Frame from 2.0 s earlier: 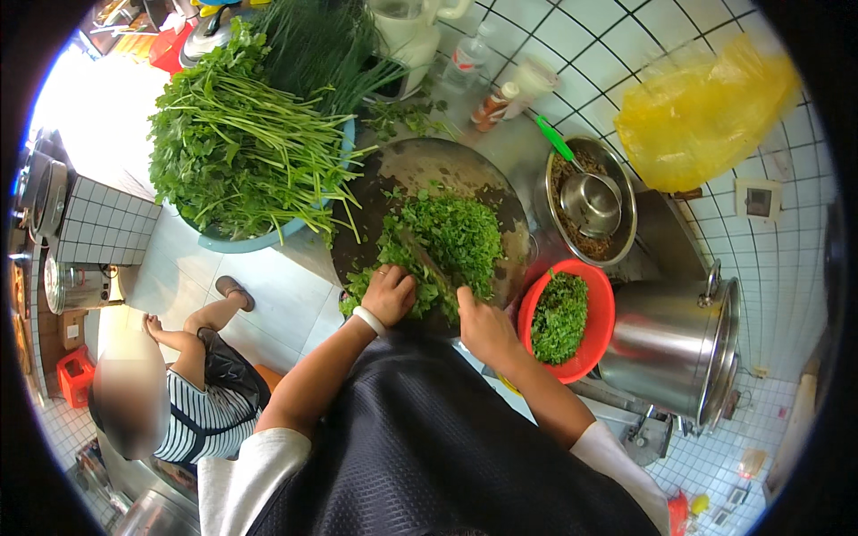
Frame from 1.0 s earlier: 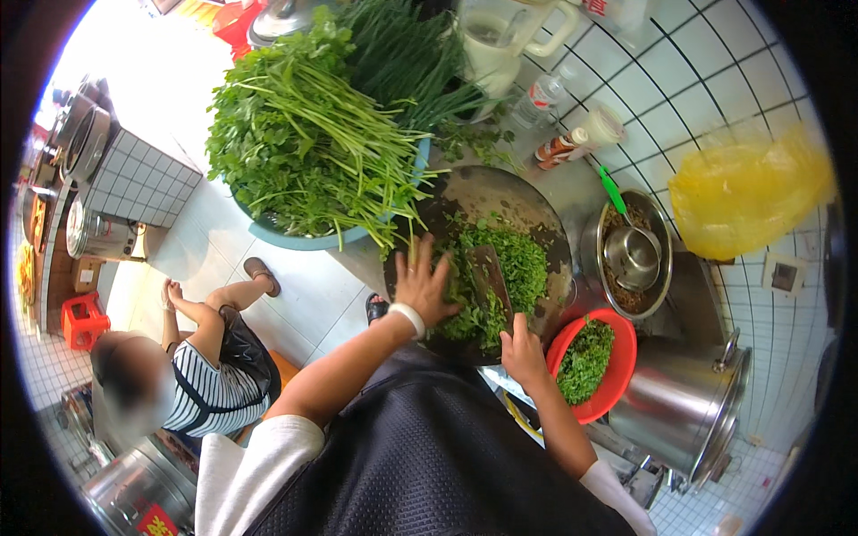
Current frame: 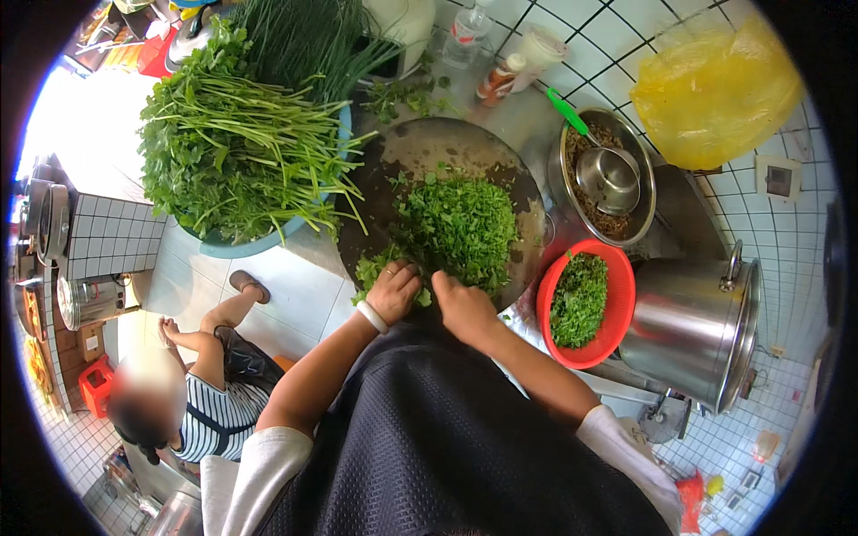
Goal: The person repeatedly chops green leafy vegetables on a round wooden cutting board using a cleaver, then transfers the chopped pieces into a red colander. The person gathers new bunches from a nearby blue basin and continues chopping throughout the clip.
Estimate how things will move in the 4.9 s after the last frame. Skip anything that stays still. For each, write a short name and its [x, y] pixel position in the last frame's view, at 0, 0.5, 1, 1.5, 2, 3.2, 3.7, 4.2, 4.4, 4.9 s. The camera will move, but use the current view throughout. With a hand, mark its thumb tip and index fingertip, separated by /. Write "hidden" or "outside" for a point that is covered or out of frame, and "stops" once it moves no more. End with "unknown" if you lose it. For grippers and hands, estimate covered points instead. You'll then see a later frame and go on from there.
cleaver with wooden handle: [420, 257] [419, 258] [439, 255] [436, 251] [439, 248] [442, 240] [429, 261] [413, 238] [436, 239] [431, 249]
left hand: [411, 290]/[419, 277] [413, 289]/[420, 274] [398, 277]/[376, 250] [403, 287]/[409, 278] [406, 280]/[410, 267] [436, 279]/[437, 266] [407, 277]/[407, 270] [404, 289]/[408, 275] [411, 280]/[419, 265] [423, 261]/[404, 251]
right hand: [448, 294]/[446, 282] [457, 301]/[452, 286] [464, 300]/[471, 287] [464, 295]/[468, 285] [472, 293]/[471, 282] [472, 285]/[471, 261] [463, 303]/[462, 289] [448, 280]/[451, 270] [461, 286]/[468, 271] [459, 290]/[461, 278]

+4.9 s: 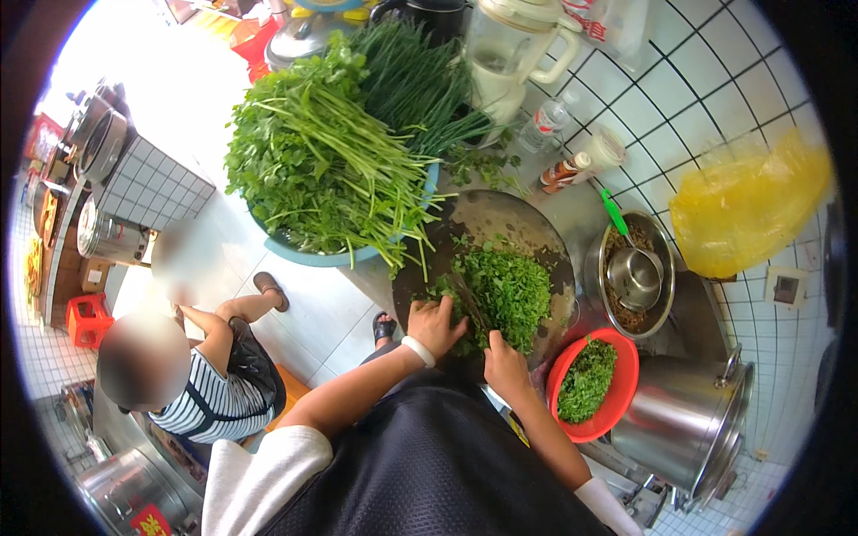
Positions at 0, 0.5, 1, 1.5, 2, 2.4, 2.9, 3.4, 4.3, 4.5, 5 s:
cleaver with wooden handle: [472, 308] [483, 305] [484, 302] [485, 303] [458, 312] [454, 305] [462, 320] [472, 299] [472, 305] [478, 309] [469, 313]
left hand: [462, 318]/[449, 304] [468, 313]/[465, 298] [460, 333]/[462, 322] [467, 344]/[463, 331] [445, 337]/[449, 331] [440, 341]/[445, 335] [434, 350]/[438, 339] [436, 341]/[442, 335] [391, 306]/[396, 297] [369, 310]/[374, 297] [420, 321]/[408, 310]
right hand: [487, 350]/[492, 340] [491, 349]/[498, 329] [496, 350]/[503, 329] [495, 352]/[502, 332] [479, 358]/[478, 346] [479, 352]/[479, 338] [485, 370]/[487, 358] [484, 349]/[493, 342] [485, 353]/[495, 344] [491, 359]/[501, 352] [488, 364]/[494, 356]

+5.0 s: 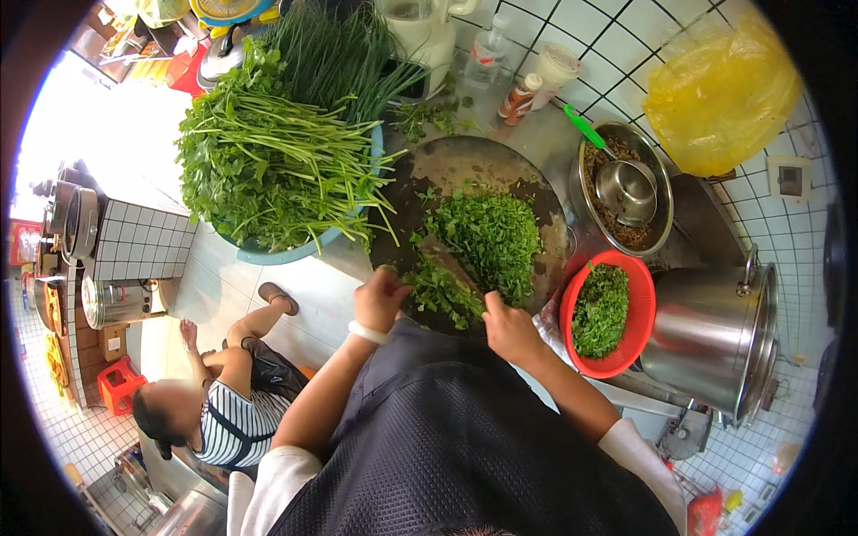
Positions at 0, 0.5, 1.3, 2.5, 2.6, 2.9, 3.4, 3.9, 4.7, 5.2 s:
cleaver with wooden handle: [454, 268] [431, 275] [553, 249] [509, 298] [513, 299] [566, 320] [611, 347] [645, 351] [511, 237] [499, 238]
pile of chopped cilantro: [477, 245] [477, 245] [477, 248] [482, 237] [485, 235] [541, 256] [607, 300] [489, 235] [470, 226] [473, 223]
left hand: [409, 289]/[394, 282] [406, 306]/[385, 298] [458, 291]/[428, 253] [519, 293]/[507, 269] [522, 294]/[511, 270] [573, 319]/[573, 294] [610, 346]/[626, 325] [601, 335]/[622, 305] [462, 247]/[433, 208] [492, 250]/[483, 213]
right hand: [488, 316]/[491, 307] [472, 316]/[469, 304] [543, 296]/[551, 277] [505, 315]/[512, 290] [507, 315]/[515, 290] [552, 338]/[562, 319] [603, 353]/[608, 338] [637, 376]/[644, 365] [526, 265]/[526, 247] [496, 269]/[496, 258]

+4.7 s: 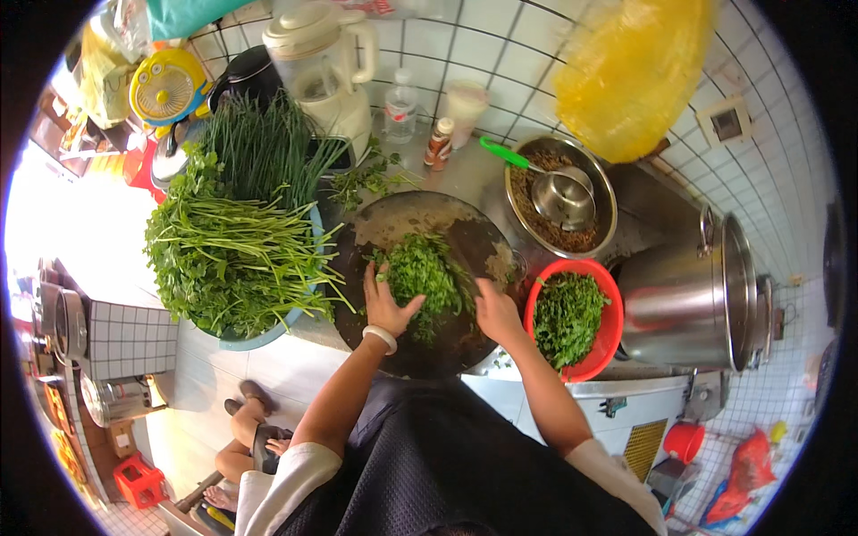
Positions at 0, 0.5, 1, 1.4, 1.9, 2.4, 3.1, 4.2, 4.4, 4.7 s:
cleaver with wooden handle: [463, 275] [456, 278] [470, 292] [592, 337] [611, 310] [519, 278] [473, 354] [568, 311] [480, 299] [463, 284]
pile of chopped cilantro: [421, 275] [425, 271] [444, 268] [580, 306] [578, 323] stops
left hand: [419, 296]/[384, 266] [447, 292]/[431, 260] [471, 296]/[462, 269] [597, 336]/[595, 299] [572, 327]/[573, 299] [382, 307]/[370, 291] [418, 312]/[415, 284] [434, 286]/[456, 253] [254, 251]/[273, 197] [231, 239]/[239, 193]
right hand: [483, 296]/[479, 280] [457, 307]/[456, 297] [470, 325]/[470, 313] [588, 355]/[594, 337] [614, 345]/[620, 330] [515, 326]/[524, 306] [471, 383]/[473, 376] [576, 352]/[581, 338] [506, 331]/[508, 319] [482, 320]/[485, 309]

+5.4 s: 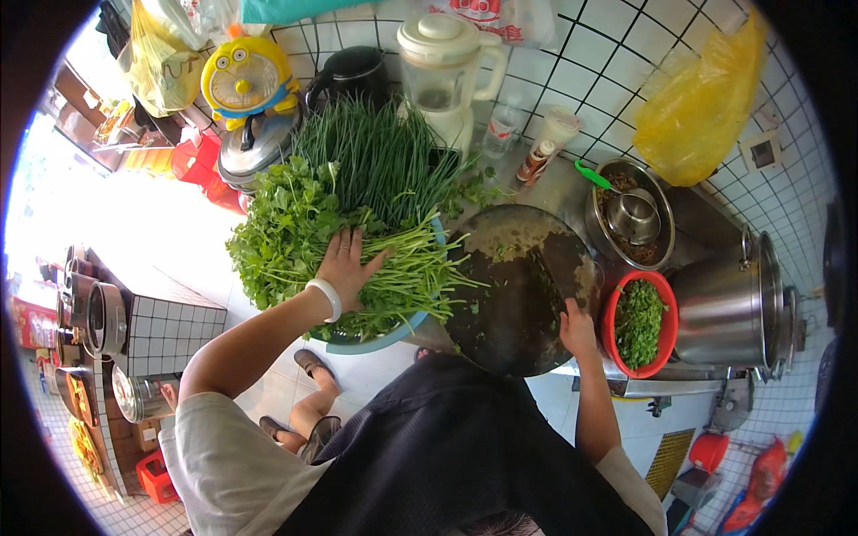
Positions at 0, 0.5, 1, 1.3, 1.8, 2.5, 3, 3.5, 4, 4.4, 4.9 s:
cleaver with wooden handle: [550, 284] [557, 277] [535, 291] [551, 298] [551, 298] [551, 298] [551, 298] [551, 298] [551, 298] [575, 313] [613, 313]
bunch of long-stemmed cilantro: [346, 245] [338, 219] [329, 209] [330, 200] [332, 212] [186, 91] [310, 82] [497, 304] [483, 312] [469, 313] [479, 321]
left hand: [360, 306]/[388, 246] [343, 252]/[354, 194] [338, 233]/[336, 176] [341, 226]/[337, 165] [336, 237]/[325, 178] [158, 94]/[169, 82] [243, 34]/[292, 31] [526, 305]/[523, 255] [507, 314]/[493, 279] [491, 308]/[475, 274] [525, 346]/[522, 301]
right hand: [563, 315]/[566, 303] [566, 313]/[567, 299] [539, 315]/[540, 297] [381, 257]/[373, 245] [374, 248]/[368, 232] [374, 270]/[366, 243] [404, 227]/[406, 171] [556, 275]/[530, 269] [546, 305]/[539, 293] [596, 355]/[587, 329] [637, 357]/[633, 341]

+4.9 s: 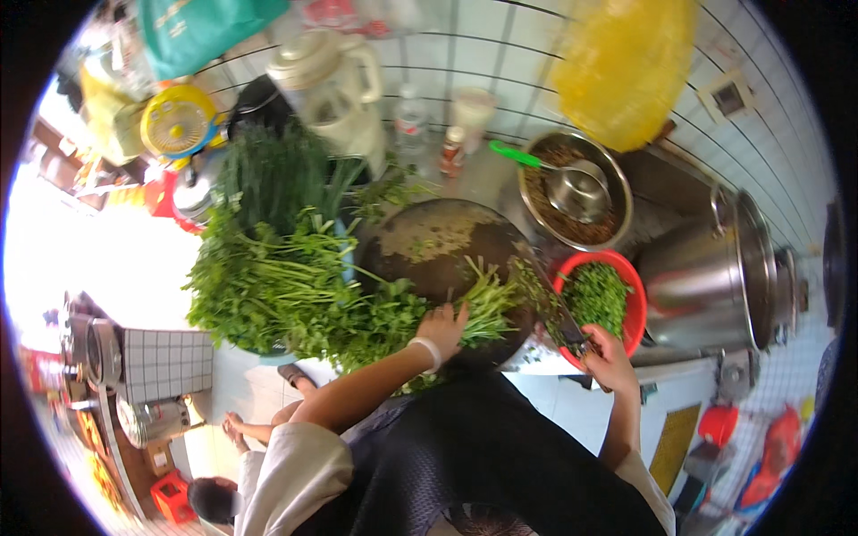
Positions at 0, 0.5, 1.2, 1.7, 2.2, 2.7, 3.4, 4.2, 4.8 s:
cleaver with wooden handle: [550, 307] [548, 283] [546, 290] [491, 306] [508, 286] [537, 283] [533, 268] [507, 270] [499, 264]
bunch of long-stemmed cilantro: [409, 326] [407, 334] [430, 325] [408, 324] [422, 313] [429, 311] [416, 318] [412, 321] [409, 323]
left hand: [463, 347]/[457, 300] [356, 255]/[366, 247] [476, 315]/[434, 271] [445, 307]/[439, 296] [460, 282]/[440, 257] [486, 295]/[476, 255] [466, 297]/[451, 270] [476, 311]/[454, 272] [476, 309]/[456, 273]
right hand: [587, 354]/[581, 335] [576, 336]/[573, 316] [562, 343]/[563, 343] [510, 339]/[514, 331] [520, 325]/[529, 317] [543, 323]/[551, 319] [528, 306]/[534, 300] [529, 319]/[530, 308] [522, 317]/[523, 303]

